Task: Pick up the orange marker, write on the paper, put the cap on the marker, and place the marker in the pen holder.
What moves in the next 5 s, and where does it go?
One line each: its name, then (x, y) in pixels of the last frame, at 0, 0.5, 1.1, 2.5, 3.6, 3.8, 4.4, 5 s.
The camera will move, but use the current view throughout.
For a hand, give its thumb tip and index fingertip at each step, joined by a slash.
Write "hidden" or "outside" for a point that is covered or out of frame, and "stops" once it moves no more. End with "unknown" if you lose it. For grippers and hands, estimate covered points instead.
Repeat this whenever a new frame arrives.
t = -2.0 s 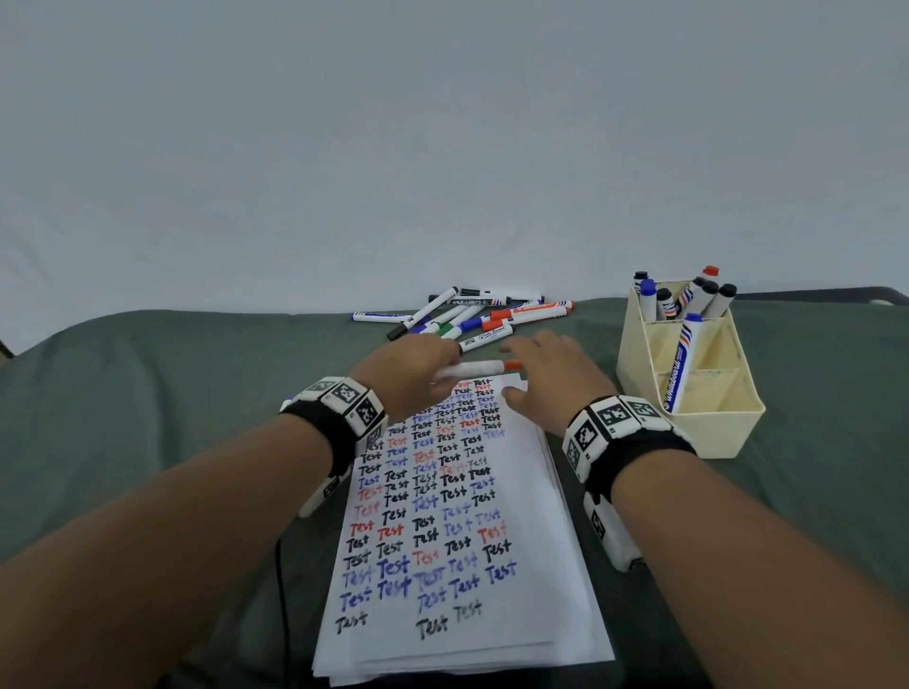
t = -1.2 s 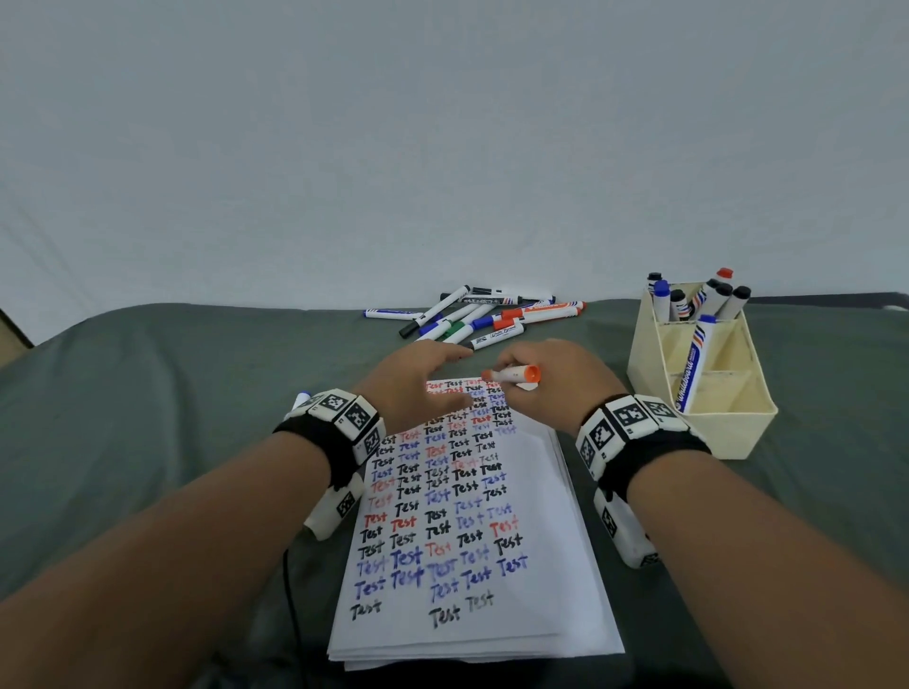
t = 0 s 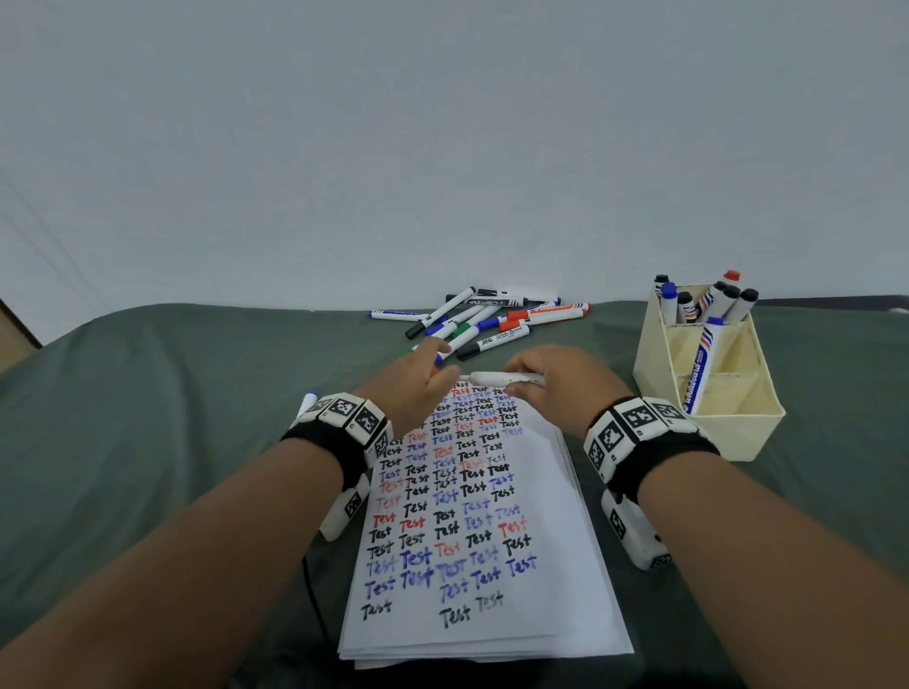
orange marker: (504, 378) (508, 362) (522, 352) (573, 386) (553, 399) stops
left hand: (454, 366)/(449, 354) (370, 387)/(380, 378) (446, 398)/(433, 359) (487, 493)/(479, 406) stops
right hand: (507, 383)/(502, 374) (518, 367)/(519, 363) (526, 361)/(518, 343) (534, 396)/(551, 388) (518, 408)/(527, 411) (518, 408)/(524, 410) (516, 406)/(523, 410) (525, 408)/(535, 410)

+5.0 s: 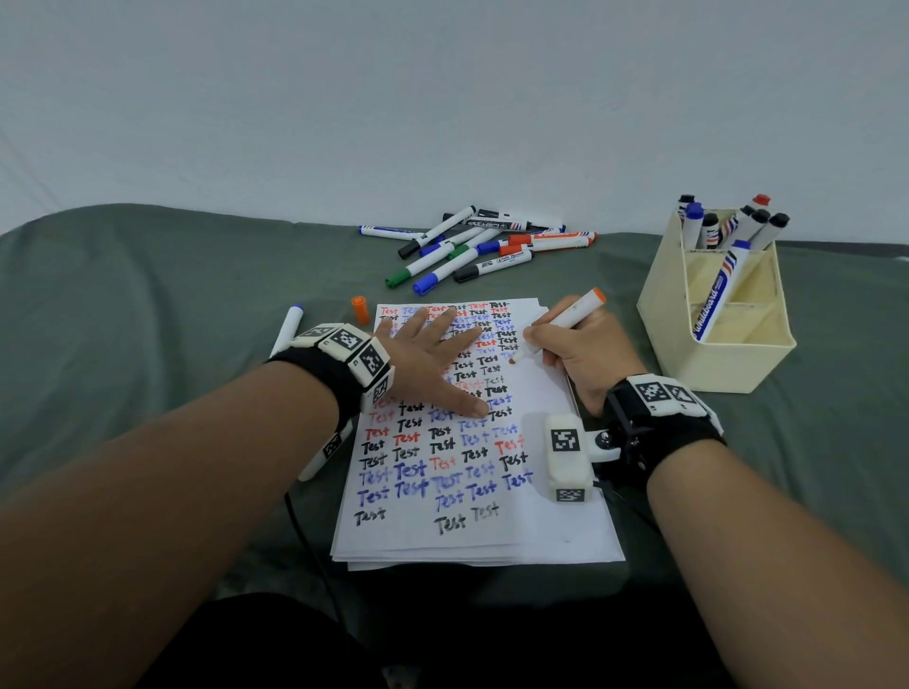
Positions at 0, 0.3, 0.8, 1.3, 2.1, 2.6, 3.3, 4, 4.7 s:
orange marker: (562, 321) (561, 323) (559, 324) (565, 323) (569, 322) (571, 322) (573, 313) (536, 312) (513, 315)
orange marker cap: (361, 310) (361, 310) (361, 310) (361, 310) (361, 310) (361, 310) (370, 285) (380, 260) (461, 307)
left hand: (486, 414)/(476, 329) (485, 414)/(476, 330) (485, 414)/(476, 329) (485, 413)/(475, 330) (484, 412)/(475, 330) (483, 413)/(476, 330) (408, 315)/(400, 297) (364, 258)/(365, 260) (452, 303)/(452, 301)
right hand: (527, 331)/(538, 334) (526, 337)/(538, 336) (525, 340)/(536, 337) (530, 334)/(542, 334) (535, 342)/(547, 338) (539, 340)/(548, 335) (543, 311)/(544, 314) (540, 319)/(542, 307) (528, 330)/(533, 314)

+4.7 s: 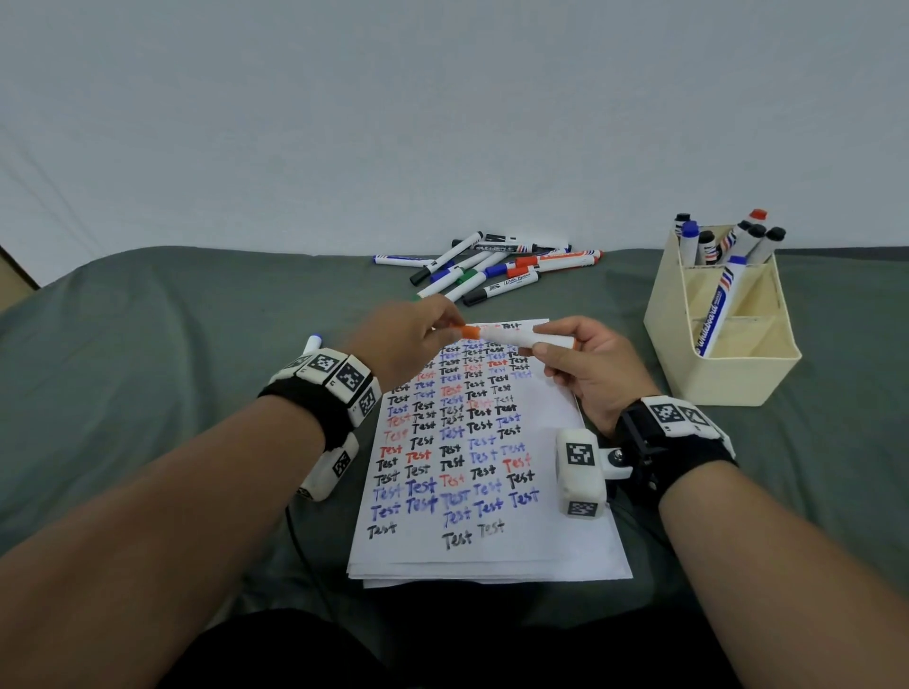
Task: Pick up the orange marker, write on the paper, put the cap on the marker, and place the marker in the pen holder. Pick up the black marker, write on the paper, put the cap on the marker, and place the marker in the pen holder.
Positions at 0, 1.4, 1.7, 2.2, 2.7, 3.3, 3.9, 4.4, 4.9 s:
orange marker: (517, 337) (329, 362) (302, 375) (298, 367) (306, 369) stops
orange marker cap: (467, 331) hidden (302, 408) (295, 404) (287, 400) hidden hidden hidden hidden
black marker: (501, 288) (501, 288) (501, 288) (501, 288) (501, 288) (501, 288) (510, 285) (518, 311) (522, 335)
left hand: (458, 327)/(459, 326) (341, 361)/(345, 360) (317, 359)/(319, 345) (307, 365)/(319, 344) (340, 332)/(340, 309) (457, 296)/(455, 283) (486, 292)/(476, 287) (491, 309)/(489, 313) (512, 336)/(490, 344)
right hand: (532, 350)/(536, 335) (499, 342)/(501, 314) (514, 383)/(515, 343) (513, 381)/(521, 336) (515, 378)/(528, 331) (514, 373)/(531, 332) (513, 363)/(537, 332) (540, 335)/(541, 292) (540, 338)/(540, 343)

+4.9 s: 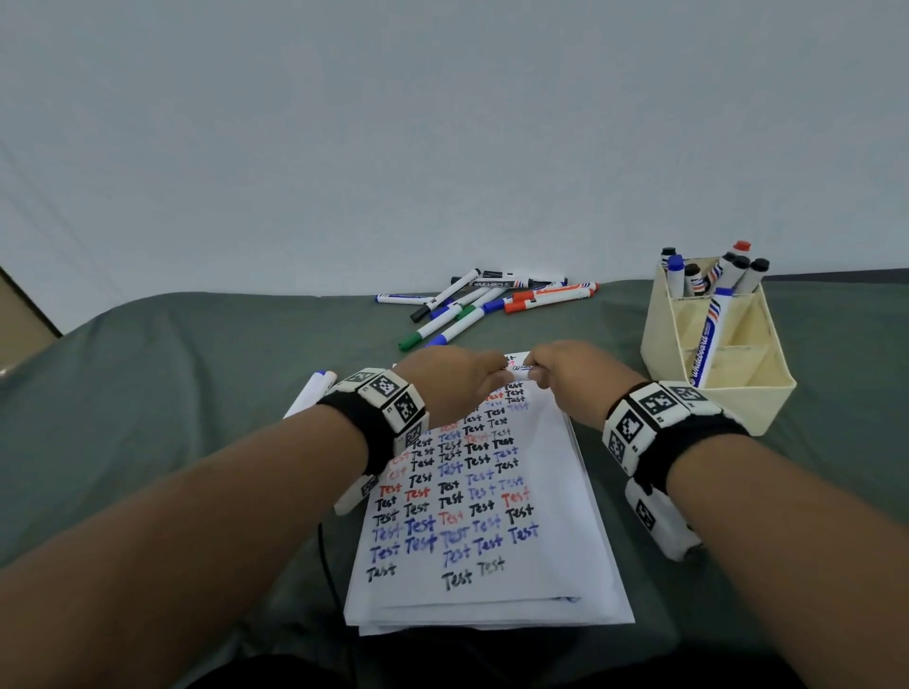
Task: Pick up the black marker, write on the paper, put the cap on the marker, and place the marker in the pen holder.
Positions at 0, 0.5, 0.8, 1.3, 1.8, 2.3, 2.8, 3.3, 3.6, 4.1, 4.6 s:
black marker: (517, 369) (508, 363) (510, 363) (514, 354) (534, 341) (555, 327) (556, 373) stops
left hand: (507, 370)/(486, 380) (403, 370)/(399, 364) (359, 386)/(372, 374) (476, 434)/(459, 378) (485, 470)/(465, 387) stops
right hand: (536, 371)/(537, 377) (532, 368)/(534, 366) (532, 367)/(536, 365) (536, 362)/(532, 356) (524, 385)/(510, 330) (550, 308)/(541, 323) (522, 390)/(536, 381) (518, 393)/(532, 390) stops

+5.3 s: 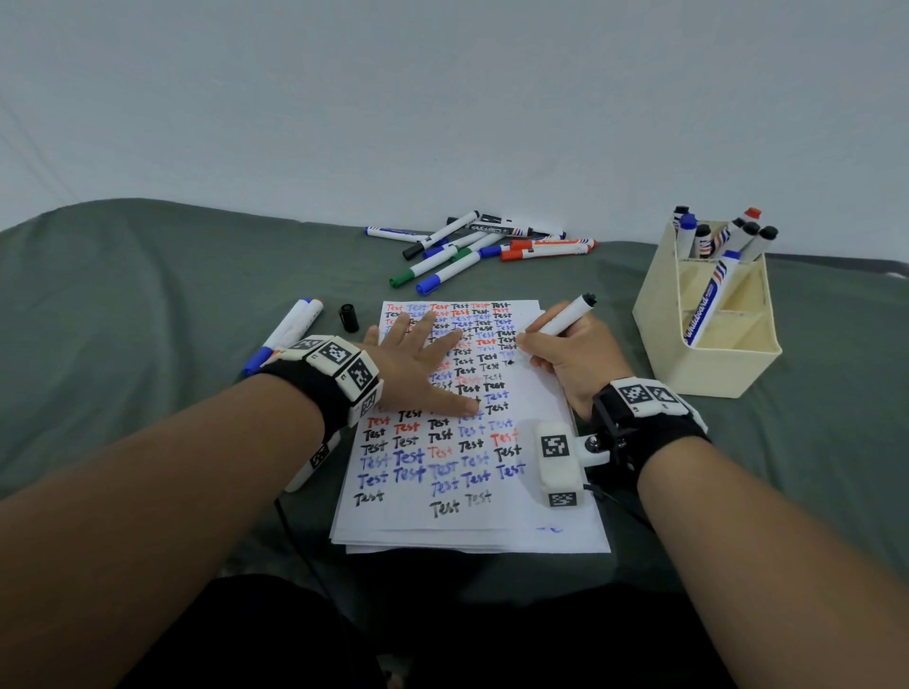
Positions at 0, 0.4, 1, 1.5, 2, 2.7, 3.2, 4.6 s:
black marker: (555, 325) (562, 324) (567, 321) (563, 322) (565, 322) (562, 318) (551, 319) (496, 329)
black marker cap: (348, 318) (348, 318) (348, 318) (348, 318) (348, 318) hidden hidden (454, 326)
left hand: (478, 409)/(458, 330) (478, 409)/(457, 331) (478, 409)/(459, 331) (478, 409)/(457, 331) (477, 410)/(458, 331) (439, 337)/(425, 307) (354, 316)/(363, 310) (440, 325)/(450, 322)
right hand: (517, 339)/(532, 337) (524, 337)/(538, 333) (527, 334)/(541, 329) (528, 342)/(537, 333) (529, 337)/(540, 330) (536, 317)/(537, 318) (535, 320)/(546, 312) (517, 337)/(519, 318)

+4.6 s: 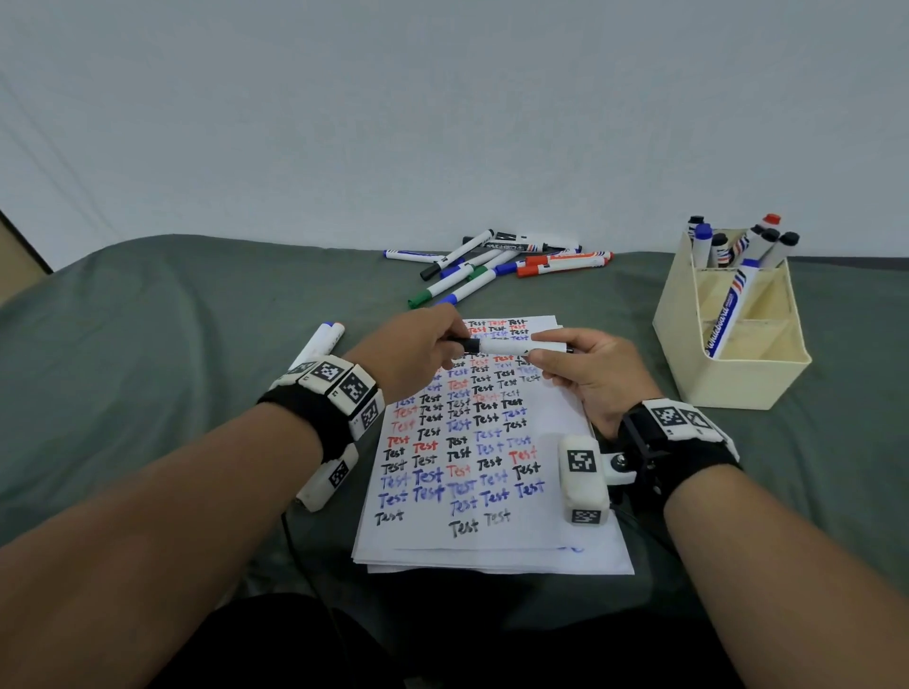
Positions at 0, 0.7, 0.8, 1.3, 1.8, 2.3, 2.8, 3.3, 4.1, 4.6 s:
black marker: (511, 347) (508, 350) (507, 350) (504, 351) (517, 343) (523, 325) (725, 208) (722, 320) (719, 345) (718, 360)
black marker cap: (469, 345) (465, 350) (466, 350) (465, 352) (477, 336) (481, 317) (695, 241) hidden hidden hidden
left hand: (456, 344)/(466, 341) (451, 347)/(457, 346) (452, 347)/(456, 346) (449, 349)/(456, 350) (471, 387)/(451, 307) (489, 403)/(447, 332) (487, 402)/(453, 335) (487, 400)/(455, 333) (494, 404)/(454, 338) (492, 408)/(452, 340)
right hand: (532, 355)/(534, 335) (522, 359)/(529, 342) (520, 359)/(527, 340) (520, 362)/(527, 342) (538, 348)/(544, 337) (543, 336)/(550, 320) (765, 154)/(769, 113) (732, 287)/(717, 262) (524, 311)/(538, 262) (501, 354)/(528, 312)

